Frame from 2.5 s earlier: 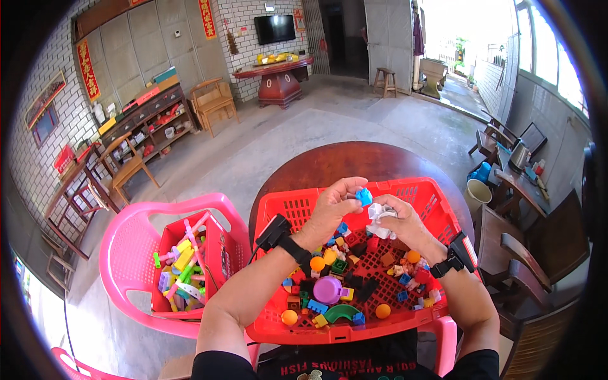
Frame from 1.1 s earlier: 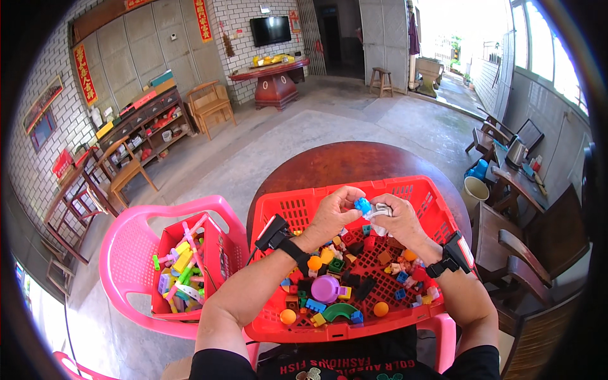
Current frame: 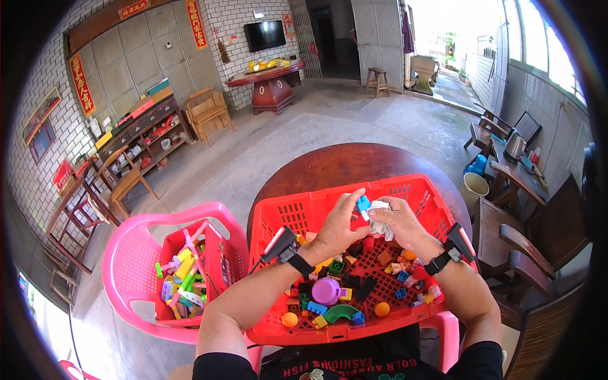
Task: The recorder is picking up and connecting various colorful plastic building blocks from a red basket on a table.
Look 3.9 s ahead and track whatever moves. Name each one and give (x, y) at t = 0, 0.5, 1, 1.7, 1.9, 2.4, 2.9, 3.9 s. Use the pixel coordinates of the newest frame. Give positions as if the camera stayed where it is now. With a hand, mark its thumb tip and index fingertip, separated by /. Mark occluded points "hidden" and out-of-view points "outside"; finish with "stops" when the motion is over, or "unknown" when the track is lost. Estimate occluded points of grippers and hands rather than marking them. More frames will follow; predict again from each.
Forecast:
light blue square block: (363, 202) (359, 205) (358, 210) (341, 198) (336, 199) (358, 214) (338, 204) hidden
white square block: (366, 214) (361, 216) (360, 219) (342, 206) (337, 207) (362, 222) (341, 211) hidden
crumpled white wipe: (381, 220) (380, 220) (406, 208) hidden hidden hidden (403, 231) hidden
pink brick with white top block: hidden hidden hidden hidden hidden hidden (378, 221) (351, 209)
left hand: (367, 222)/(365, 193) (365, 226)/(359, 195) (358, 222)/(356, 202) (343, 212)/(345, 197) (346, 213)/(346, 200) (362, 227)/(357, 210) (350, 216)/(348, 206) (355, 212)/(355, 210)
right hand: (371, 209)/(369, 212) (374, 207)/(370, 202) (399, 191)/(394, 192) (415, 252)/(417, 247) (415, 263)/(418, 254) (410, 243)/(414, 239) (386, 222)/(382, 215) (392, 217)/(384, 213)

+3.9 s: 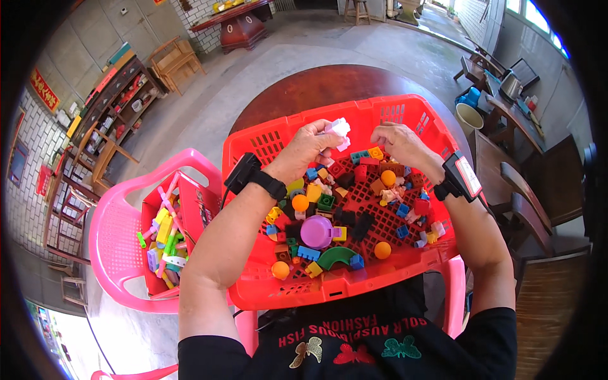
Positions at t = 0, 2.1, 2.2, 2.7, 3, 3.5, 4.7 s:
crumpled white wipe: hidden (388, 156) (389, 157) (386, 153) (388, 152) hidden (405, 155)
pink brick with white top block: (338, 133) (343, 128) (344, 128) (347, 130) (347, 130) (349, 139) (362, 159)
yellow square block: (376, 153) (365, 130) (366, 130) (363, 125) (365, 125) (361, 138) (380, 143)
left hand: (342, 136)/(342, 135) (345, 128)/(346, 122) (346, 129)/(347, 123) (351, 137)/(350, 128) (353, 138)/(352, 126) (360, 149)/(357, 142) (368, 175)/(368, 122)
right hand: (386, 143)/(377, 138) (368, 132)/(369, 122) (367, 133)/(369, 124) (368, 132)/(370, 123) (370, 132)/(369, 120) (363, 147)/(364, 135) (371, 177)/(379, 121)

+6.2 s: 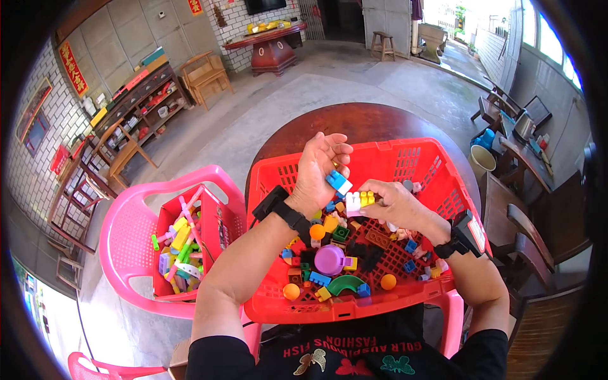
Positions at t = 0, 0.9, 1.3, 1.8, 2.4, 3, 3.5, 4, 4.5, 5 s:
light blue square block: (335, 180) (350, 158) (357, 168) (354, 171) (358, 177) (362, 181) (366, 173) (363, 166) (363, 171) (366, 173)
white square block: (345, 187) (362, 159) (368, 171) (365, 175) (368, 181) (372, 184) (376, 178) (376, 172) (376, 166) (378, 168)
crumpled white wipe: hidden (401, 203) (401, 205) (399, 209) (398, 214) (400, 211) (401, 208) (402, 204) (397, 201) (389, 206)
pink brick with white top block: (354, 206) (370, 180) (366, 194) (370, 197) (371, 203) (370, 202) (375, 197) (379, 192) (378, 188) (374, 190)
yellow square block: (367, 199) (381, 170) (376, 181) (374, 182) (377, 184) (378, 186) hidden hidden hidden hidden
left hand: (319, 133)/(343, 139) (359, 168)/(348, 138) (364, 182)/(362, 150) (362, 184)/(361, 158) (367, 191)/(369, 170) (369, 192)/(369, 169) (370, 180)/(369, 175) (363, 163)/(369, 166) (369, 179)/(370, 170) (381, 204)/(368, 157)
right hand: (362, 212)/(363, 198) (379, 179)/(383, 168) (373, 193)/(381, 183) (373, 194)/(382, 185) (372, 195)/(380, 190) (373, 197)/(378, 185) (376, 188)/(379, 185) (380, 183)/(382, 181) (380, 174)/(382, 176) (378, 176)/(378, 175)

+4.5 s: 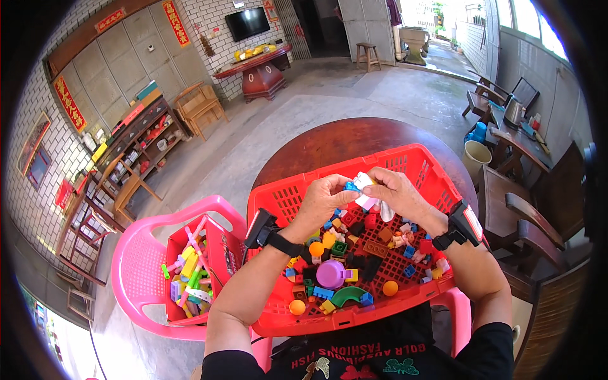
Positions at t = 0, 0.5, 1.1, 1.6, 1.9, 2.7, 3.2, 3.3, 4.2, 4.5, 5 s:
light blue square block: (351, 187) (354, 189) (352, 189) (356, 196) (362, 196) (373, 182) (372, 192) (372, 195) (372, 200) (368, 204) (362, 200)
white square block: (362, 180) (364, 182) (363, 184) (366, 190) (373, 191) (382, 179) (380, 188) (381, 191) (380, 197) (376, 199) (372, 196)
crumpled white wipe: (386, 211) (379, 217) (386, 217) (388, 222) (390, 226) (402, 206) (401, 213) (400, 216) (402, 221) (399, 223) (392, 221)
pink brick with white top block: (367, 201) (363, 204) (359, 206) (362, 212) (366, 213) (381, 194) (380, 202) (381, 204) (381, 210) (377, 213) (370, 209)
yellow square block: hidden hidden (365, 198) (368, 204) (374, 207) hidden hidden hidden hidden hidden hidden
light blue square block: hidden hidden hidden hidden hidden (336, 208) (336, 208) (336, 208) hidden hidden (343, 184)
left hand: (357, 194)/(357, 185) (372, 216)/(354, 173) (358, 212)/(354, 174) (360, 217)/(361, 181) (365, 217)/(366, 176) (329, 227)/(337, 219) (329, 243)/(328, 237) (330, 242)/(330, 236) (334, 231)/(339, 213) (329, 224)/(329, 215) (345, 185)/(343, 188)
right hand: (366, 188)/(369, 189) (364, 189)/(366, 189) (362, 191)/(363, 198) (365, 196)/(368, 201) (364, 198)/(358, 194) (380, 187)/(386, 178) (380, 197)/(385, 187) (381, 200)/(385, 189) (381, 209)/(383, 195) (379, 213)/(378, 198) (373, 209)/(375, 194)

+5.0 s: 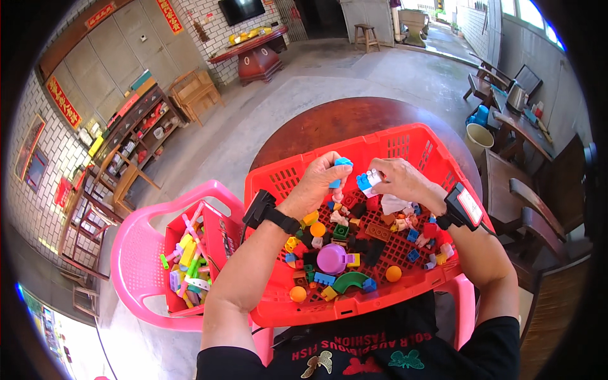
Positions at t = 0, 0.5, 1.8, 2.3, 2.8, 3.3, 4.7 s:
light blue square block: (363, 181) (358, 182) (355, 192) (357, 188) (356, 185) (354, 190) (357, 178)
crumpled white wipe: (395, 203) (389, 205) (391, 209) stops
pink brick with white top block: (371, 191) (367, 191) (366, 200) (370, 199) (370, 197) (365, 202) (366, 193)
light blue square block: (343, 164) (354, 164) (359, 176) (363, 172) (362, 171) (360, 174) (369, 166)
light blue square block: (334, 182) (340, 181) hidden hidden (340, 173) (351, 179) (357, 168)
left hand: (345, 165)/(344, 169) (347, 164)/(353, 160) (356, 180)/(356, 174) (363, 172)/(362, 169) (329, 143)/(345, 155) (341, 153)/(353, 158) (364, 193)/(357, 157)
right hand: (375, 191)/(377, 175) (372, 189)/(373, 172) (367, 194)/(378, 183) (370, 188)/(374, 178) (368, 186)/(369, 175) (365, 192)/(373, 179) (368, 180)/(369, 174)

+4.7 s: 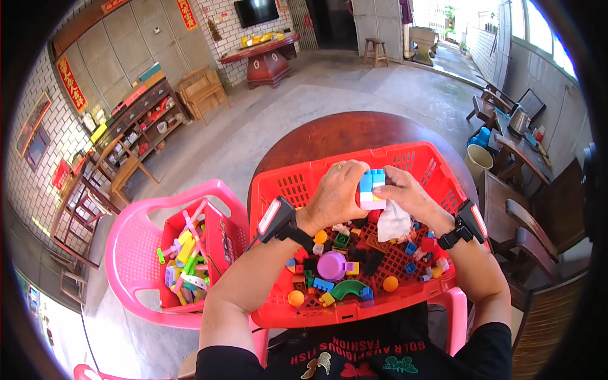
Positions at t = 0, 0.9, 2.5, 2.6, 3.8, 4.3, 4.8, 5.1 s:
light blue square block: (366, 187) (375, 179) (383, 176) (382, 176) (376, 189) (372, 190) (366, 194) (369, 196)
white square block: (378, 185) (386, 178) (394, 176) (393, 176) (387, 188) (384, 189) (377, 193) (380, 195)
crumpled white wipe: (393, 222) (405, 207) (407, 201) (406, 201) (407, 212) stops
pink brick with white top block: (372, 202) (384, 188) (390, 186) (389, 186) (386, 197) (384, 199) (378, 203) (381, 204)
light blue square block: (378, 177) (382, 169) (391, 166) (390, 166) (384, 180) (380, 181) (374, 185) (376, 186)
light blue square block: (366, 178) (372, 171) (380, 168) (379, 168) (373, 183) (370, 184) (364, 188) (367, 190)
left hand: (371, 202)/(368, 167) (336, 215)/(343, 203) (316, 213)/(313, 206) (313, 214)/(310, 205) (336, 212)/(333, 213) (328, 218)/(324, 216) (317, 216)/(318, 207) (314, 225)/(309, 224)
right hand: (376, 190)/(377, 185) (388, 182)/(392, 166) (392, 181)/(397, 167) (392, 180)/(397, 166) (391, 190)/(392, 177) (388, 190)/(390, 178) (382, 194)/(382, 181) (385, 196)/(383, 182)

